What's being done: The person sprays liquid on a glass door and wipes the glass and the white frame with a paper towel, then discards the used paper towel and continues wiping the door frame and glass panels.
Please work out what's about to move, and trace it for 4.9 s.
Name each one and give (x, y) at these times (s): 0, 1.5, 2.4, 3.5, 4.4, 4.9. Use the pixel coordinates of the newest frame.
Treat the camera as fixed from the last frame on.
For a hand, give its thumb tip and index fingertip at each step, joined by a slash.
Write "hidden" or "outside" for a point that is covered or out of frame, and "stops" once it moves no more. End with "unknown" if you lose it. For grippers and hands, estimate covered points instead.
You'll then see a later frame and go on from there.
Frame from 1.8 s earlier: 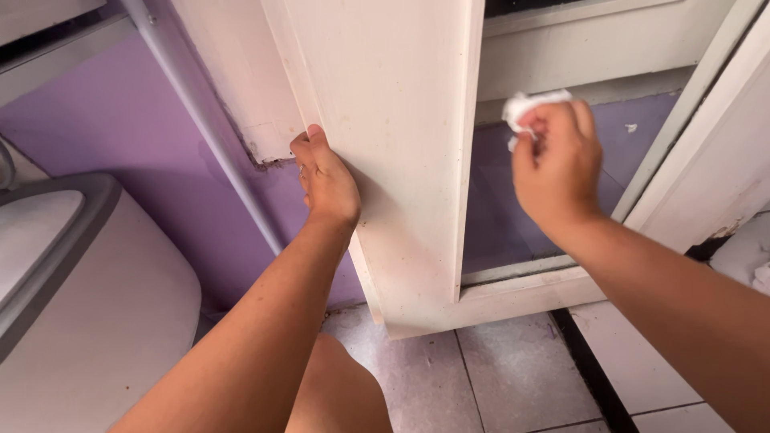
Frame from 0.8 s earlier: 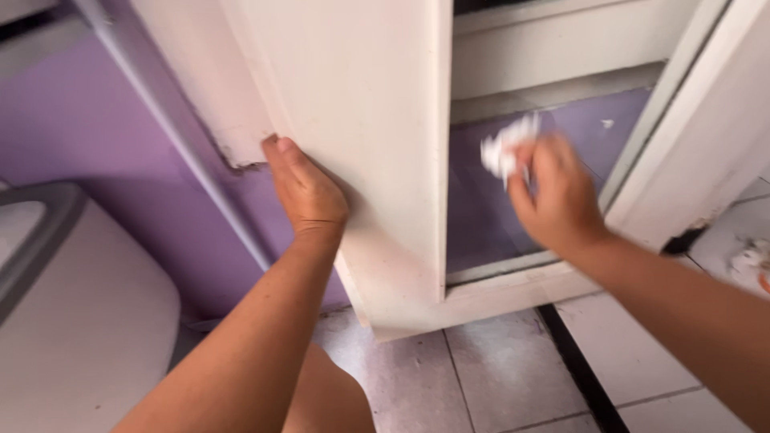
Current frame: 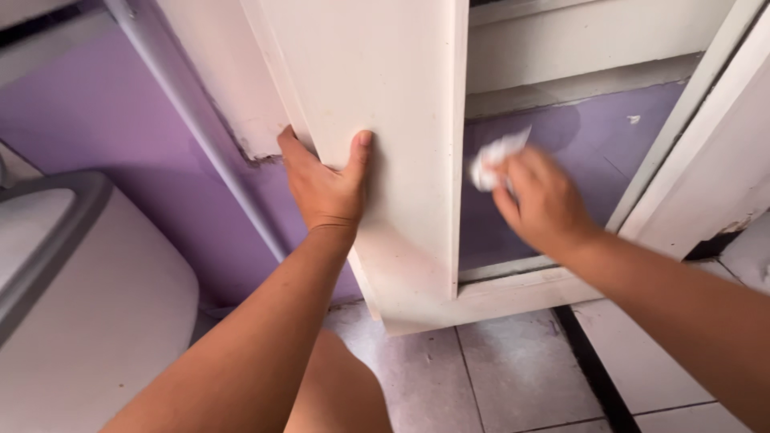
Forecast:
crumpled white paper towel: (494, 161) (596, 136) (523, 109) (482, 202) (569, 240) (614, 216)
right hand: (498, 182)/(493, 165) (592, 151)/(604, 152) (519, 137)/(525, 126) (473, 224)/(476, 214) (566, 235)/(566, 234) (620, 197)/(620, 197)

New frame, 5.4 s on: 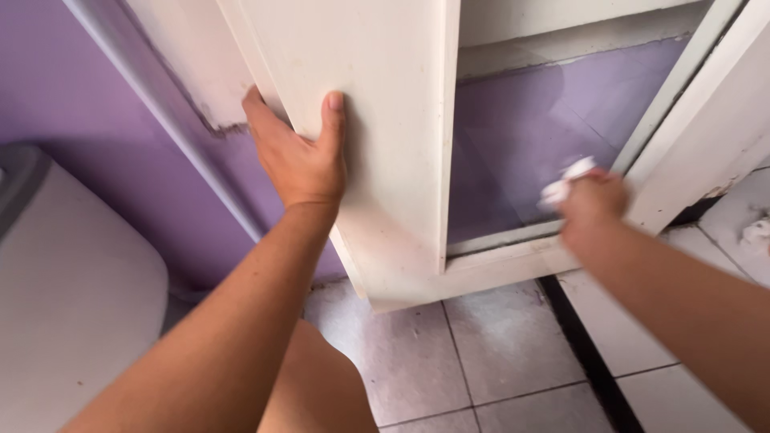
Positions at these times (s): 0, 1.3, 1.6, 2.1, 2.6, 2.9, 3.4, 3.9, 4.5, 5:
crumpled white paper towel: (565, 184) (540, 178) (544, 157) (542, 144) (598, 115) outside outside outside outside outside
left hand: (345, 97)/(262, 86) (344, 108)/(268, 98) (344, 108)/(266, 97) (346, 111)/(266, 103) (340, 114)/(265, 105) (335, 117)/(266, 108) (339, 124)/(268, 112) (344, 123)/(267, 112) (349, 114)/(272, 109) outside
right hand: (579, 178)/(590, 170) (554, 170)/(561, 157) (548, 157)/(561, 143) (553, 150)/(557, 142) (610, 116)/(619, 98) (710, 21)/outside outside outside outside outside

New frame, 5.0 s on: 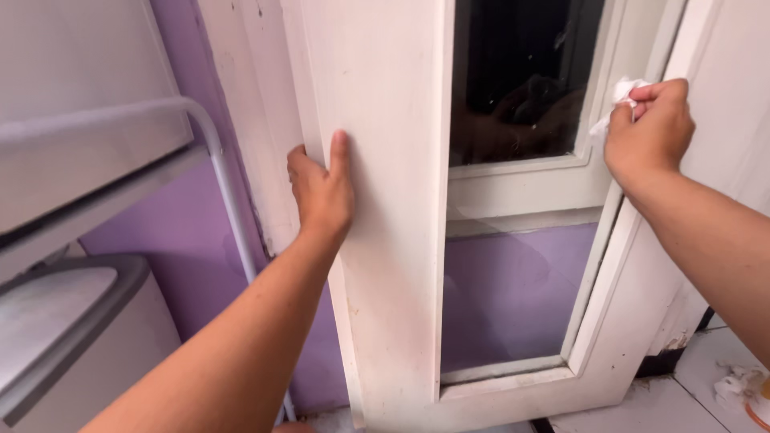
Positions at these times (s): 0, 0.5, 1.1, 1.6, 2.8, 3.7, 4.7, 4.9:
crumpled white paper towel: (622, 99) (583, 60) (612, 53) (502, 108) (579, 149) (457, 150) (468, 259) (570, 152)
left hand: (342, 136)/(301, 150) (343, 131)/(307, 148) (337, 124)/(294, 140) (336, 141)/(296, 152) (341, 229)/(308, 215) (340, 232)/(308, 221) stops
right hand: (626, 109)/(640, 101) (593, 62)/(602, 49) (617, 63)/(626, 47) (509, 129)/(510, 112) (575, 161)/(589, 152) (456, 184)/(451, 170) (487, 274)/(469, 253) (585, 169)/(584, 157)

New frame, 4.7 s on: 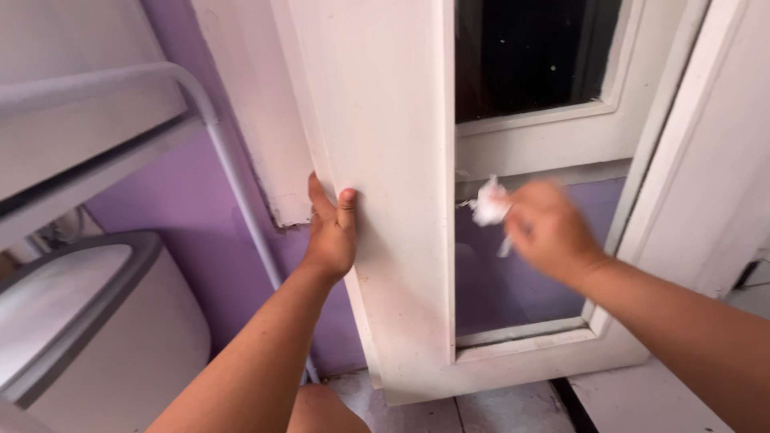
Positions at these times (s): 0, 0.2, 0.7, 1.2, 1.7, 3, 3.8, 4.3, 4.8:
crumpled white paper towel: (491, 204) (618, 72) (515, 189) (564, 181) (545, 160) (662, 45) outside outside (526, 32)
right hand: (512, 220)/(493, 198) (636, 91)/(635, 76) (528, 184)/(519, 168) (578, 185)/(587, 168) (528, 170)/(551, 157) (644, 65)/(663, 41) outside outside (521, 55)/(544, 36)

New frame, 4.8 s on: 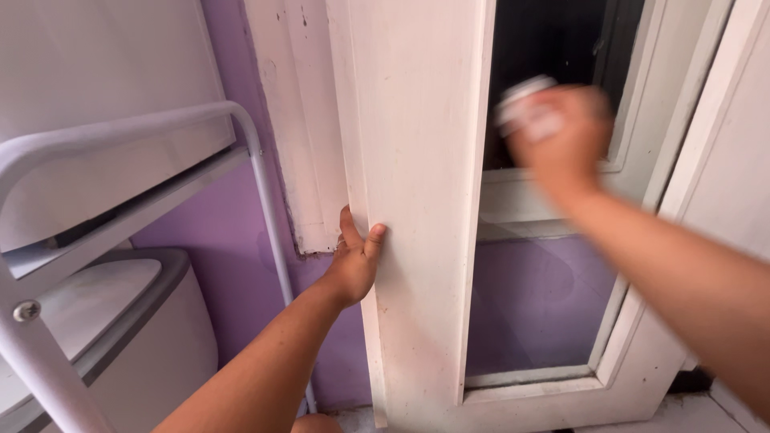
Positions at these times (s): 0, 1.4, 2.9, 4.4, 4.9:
crumpled white paper towel: (528, 108) (603, 204) (513, 240) (616, 271) (531, 338)
left hand: (382, 220)/(348, 205) (370, 247)/(333, 219) (361, 257)/(326, 225) stops
right hand: (524, 126)/(544, 112) (593, 213)/(605, 191) (517, 257)/(520, 239) (602, 282)/(620, 280) (520, 345)/(533, 333)

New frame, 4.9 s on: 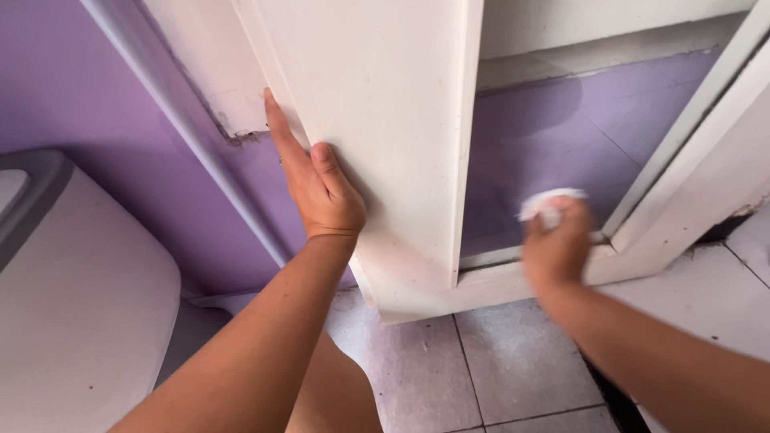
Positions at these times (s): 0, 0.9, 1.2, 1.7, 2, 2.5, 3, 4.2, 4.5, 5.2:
crumpled white paper towel: (549, 206) (501, 195) (483, 260) (595, 254) (479, 287) (579, 266) (584, 267) (519, 303) (610, 242) (581, 246)
right hand: (535, 214)/(552, 199) (493, 208)/(498, 202) (493, 270)/(493, 265) (599, 257)/(611, 250) (475, 291)/(485, 282) (581, 273)/(580, 258) (580, 259)/(587, 260) (530, 279)/(531, 276) (614, 259)/(617, 254) (610, 233)/(620, 228)

